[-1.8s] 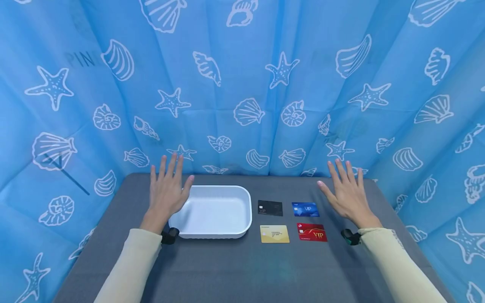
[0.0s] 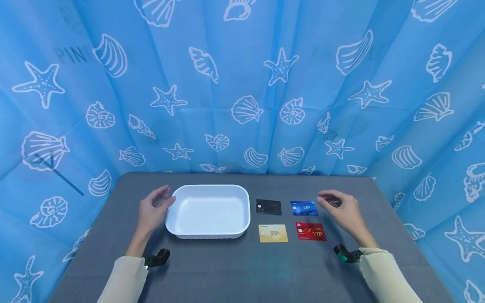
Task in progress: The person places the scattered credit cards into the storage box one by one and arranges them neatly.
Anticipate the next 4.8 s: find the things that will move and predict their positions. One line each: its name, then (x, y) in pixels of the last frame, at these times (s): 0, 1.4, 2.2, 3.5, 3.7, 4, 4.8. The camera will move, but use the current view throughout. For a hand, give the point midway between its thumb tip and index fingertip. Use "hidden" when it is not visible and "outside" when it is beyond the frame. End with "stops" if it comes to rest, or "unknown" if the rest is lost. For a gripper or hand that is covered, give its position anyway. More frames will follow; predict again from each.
left hand: (175, 191) (178, 201) stops
right hand: (323, 197) (324, 220) (325, 227) stops

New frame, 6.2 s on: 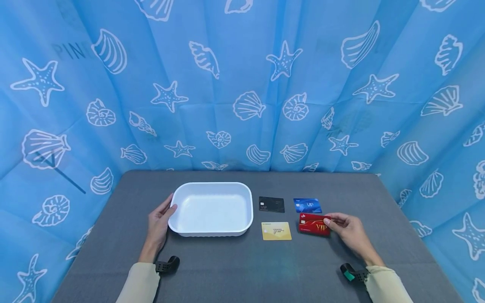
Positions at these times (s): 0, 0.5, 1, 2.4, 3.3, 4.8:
red VIP card: (314, 224) (308, 215) (287, 206) (227, 186) (205, 189) (202, 197)
right hand: (329, 218) (323, 208) (302, 199) (241, 179) (217, 181) (216, 192)

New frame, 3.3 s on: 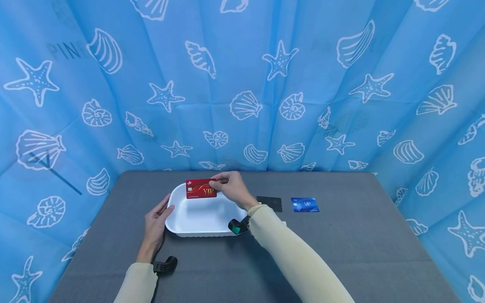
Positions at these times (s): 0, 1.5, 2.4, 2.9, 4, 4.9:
red VIP card: (202, 189) (200, 197) (200, 200) (197, 201) (196, 207) (196, 208)
right hand: (214, 181) (213, 192) (213, 193) (213, 195) (212, 196) (212, 191)

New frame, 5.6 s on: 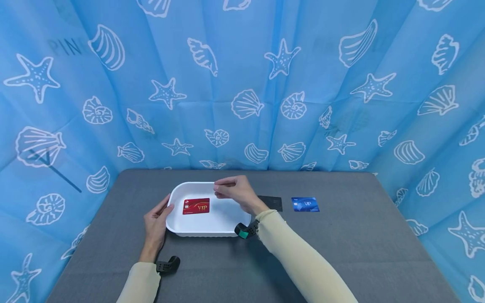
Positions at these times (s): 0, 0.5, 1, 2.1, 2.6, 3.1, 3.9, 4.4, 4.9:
right hand: (219, 186) (230, 185) (242, 189) (273, 201) (282, 209) (285, 218) (284, 224) (283, 228) (284, 229)

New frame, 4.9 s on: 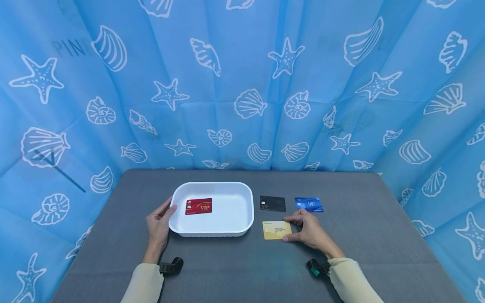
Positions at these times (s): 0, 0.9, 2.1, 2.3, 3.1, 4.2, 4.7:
gold card: (277, 230) (279, 229) (278, 217) (275, 211) (244, 194) (225, 195) (225, 198)
right hand: (288, 229) (290, 228) (292, 212) (289, 206) (258, 188) (238, 189) (236, 192)

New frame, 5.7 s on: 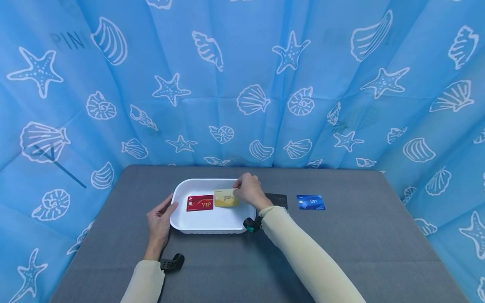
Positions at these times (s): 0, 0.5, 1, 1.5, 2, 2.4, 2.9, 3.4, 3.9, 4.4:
right hand: (239, 190) (239, 190) (241, 188) (241, 187) (239, 187) (239, 187) (243, 188) (254, 190) (269, 193) (281, 194)

